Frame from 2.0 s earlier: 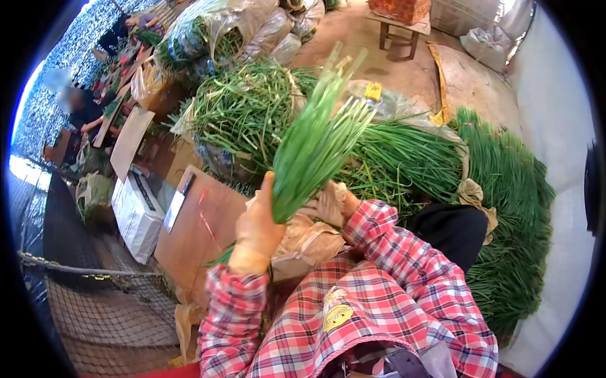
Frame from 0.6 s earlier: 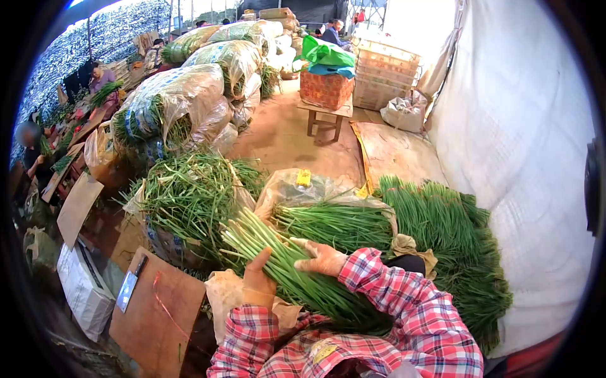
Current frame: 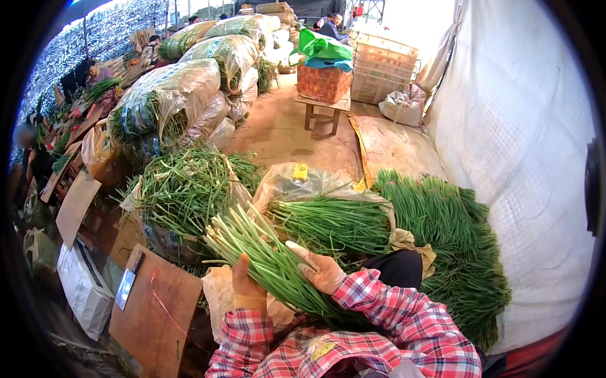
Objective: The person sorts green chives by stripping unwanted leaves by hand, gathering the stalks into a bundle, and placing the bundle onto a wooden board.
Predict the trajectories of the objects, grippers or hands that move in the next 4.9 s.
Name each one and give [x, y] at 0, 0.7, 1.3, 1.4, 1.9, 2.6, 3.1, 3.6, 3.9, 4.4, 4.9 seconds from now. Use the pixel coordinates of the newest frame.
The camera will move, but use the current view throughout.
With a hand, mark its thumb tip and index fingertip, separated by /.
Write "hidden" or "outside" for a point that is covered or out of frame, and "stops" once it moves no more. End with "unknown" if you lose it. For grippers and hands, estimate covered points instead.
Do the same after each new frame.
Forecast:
bundle of green chives: [282, 271] [278, 274] [249, 267] [216, 247] [194, 220] [228, 219] [199, 226] [211, 229] [213, 232] [189, 239] [233, 252]
left hand: [241, 257]/[253, 237] [258, 250]/[256, 238] [214, 230]/[213, 219] [136, 216]/[137, 207] [116, 187]/[113, 175] [150, 173]/[149, 162] [102, 198]/[104, 183] [110, 206]/[110, 191] [118, 206]/[119, 192] [95, 233]/[96, 221] [274, 294]/[271, 293]
right hand: [302, 266]/[290, 244] [273, 286]/[274, 248] [269, 283]/[251, 253] [310, 271]/[297, 256] [311, 257]/[300, 253] [309, 194]/[301, 195] [321, 284]/[319, 285] [269, 233]/[266, 224] [260, 225]/[261, 221] [314, 259]/[307, 256] [250, 223]/[203, 237]

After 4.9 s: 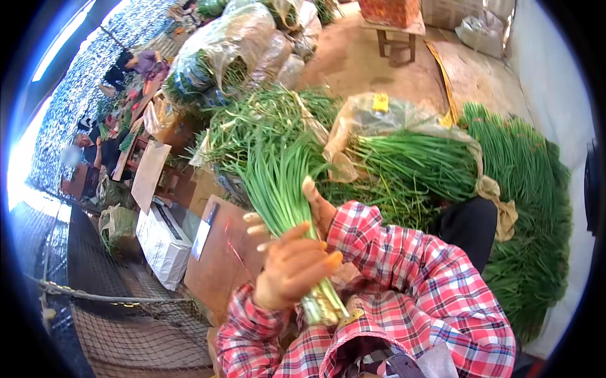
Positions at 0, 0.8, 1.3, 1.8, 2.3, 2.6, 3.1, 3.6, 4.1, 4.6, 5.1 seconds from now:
bundle of green chives: [289, 213] [312, 184] [330, 183] [320, 183] [322, 180] [325, 182] [321, 182] [318, 182] [310, 180] [310, 183] [312, 188]
left hand: [334, 262]/[330, 261] [324, 197]/[339, 183] [336, 206]/[343, 185] [332, 202]/[342, 184] [337, 207]/[348, 193] [336, 207]/[348, 195] [337, 204]/[347, 195] [333, 207]/[338, 196] [327, 204]/[328, 190] [325, 205]/[326, 191] [332, 204]/[330, 191]
right hand: [309, 176]/[258, 196] [352, 231]/[353, 201] [354, 224]/[350, 215] [364, 189]/[368, 190] [304, 160]/[305, 132] [308, 163]/[305, 138] [317, 156]/[320, 144] [360, 51]/[368, 54] [323, 152]/[317, 151] [299, 149]/[301, 144] [293, 180]/[291, 171]

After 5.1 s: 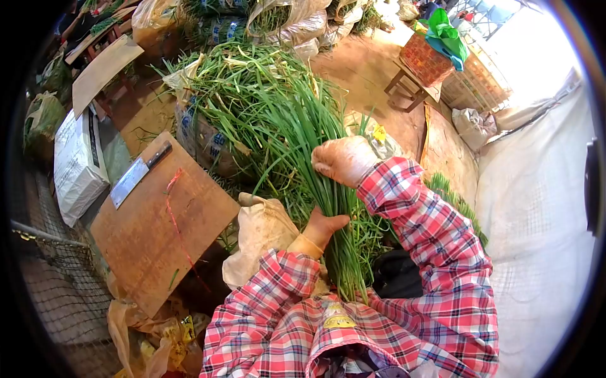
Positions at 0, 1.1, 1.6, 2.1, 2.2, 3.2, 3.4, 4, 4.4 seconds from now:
bundle of green chives: [329, 191] [320, 173] [124, 234] [145, 224] [142, 229] [157, 209] stops
left hand: [347, 218]/[344, 202] [340, 195]/[337, 179] [107, 233]/[111, 216] [151, 234]/[154, 230] [156, 249]/[155, 245] [160, 199]/[156, 197] [175, 191]/[168, 200] [131, 202]/[134, 205] [165, 198]/[163, 201]
right hand: [321, 175]/[319, 163] [391, 218]/[399, 171] [179, 222]/[144, 194] [170, 187]/[156, 184] [181, 208]/[153, 187] [371, 223]/[369, 223] [359, 234]/[356, 227] [363, 241]/[360, 234] [366, 239]/[363, 232]

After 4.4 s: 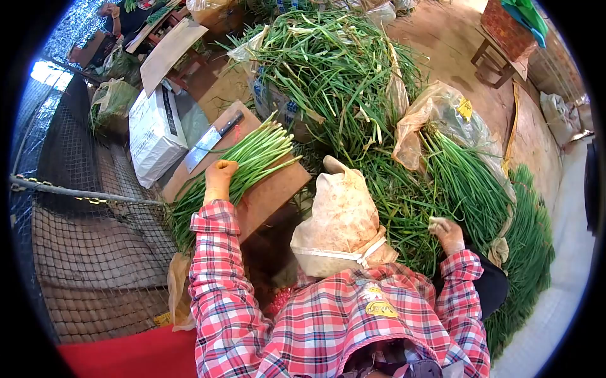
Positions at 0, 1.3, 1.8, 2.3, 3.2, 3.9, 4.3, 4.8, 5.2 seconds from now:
bundle of green chives: hidden [471, 173] [476, 172] [472, 173] [503, 202] [516, 208] [553, 220] [506, 275] [478, 275]
left hand: [234, 164]/[232, 167] [331, 184]/[339, 167] [427, 192]/[426, 180] [424, 178]/[421, 174] [435, 178]/[432, 167] [494, 228]/[503, 196] [462, 180]/[461, 153] [496, 207]/[496, 96] [416, 268]/[445, 251]
right hand: [434, 227]/[432, 218] [396, 148]/[403, 125] [430, 170]/[434, 147] [422, 162]/[433, 133] [501, 192]/[511, 179] [508, 214]/[517, 185] unknown

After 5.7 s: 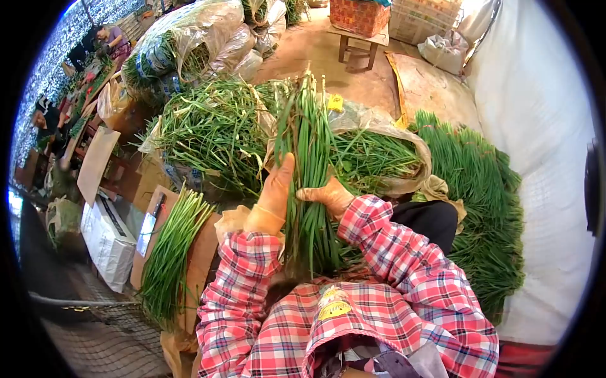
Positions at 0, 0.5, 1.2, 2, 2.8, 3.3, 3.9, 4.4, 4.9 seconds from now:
bundle of green chives: [308, 175] [301, 166] [246, 228] [253, 243] [250, 249] [252, 245] [252, 247] [258, 253] [258, 252]
left hand: [287, 156]/[300, 155] [318, 232]/[306, 212] [227, 283]/[214, 259] [237, 297]/[223, 270] [240, 301]/[226, 283] [235, 297]/[224, 279] [227, 300]/[215, 277] [231, 298]/[221, 272] [234, 303]/[220, 279]
right hand: [300, 193]/[296, 172] [291, 179]/[292, 165] [344, 206]/[348, 180] [276, 199]/[274, 196] [323, 187]/[326, 178] [320, 164]/[323, 162] [356, 122]/[347, 126] [270, 201]/[268, 200] [349, 148]/[349, 148]

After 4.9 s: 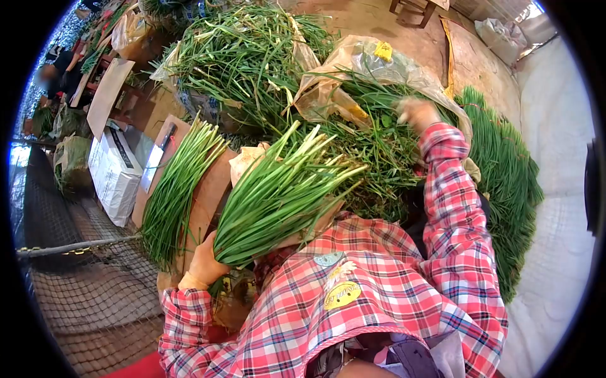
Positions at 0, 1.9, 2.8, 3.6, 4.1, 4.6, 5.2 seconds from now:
left hand: [238, 259]/[225, 230] [248, 258]/[238, 232] [234, 261]/[218, 226] [249, 258]/[234, 226] [254, 258]/[244, 237] [239, 259]/[226, 238] [258, 266]/[254, 252]
right hand: [399, 105]/[397, 103] [373, 131]/[375, 114] [377, 130]/[377, 125] [346, 104]/[344, 107] [376, 145]/[376, 127] [354, 132]/[350, 126] [305, 166]/[309, 176]

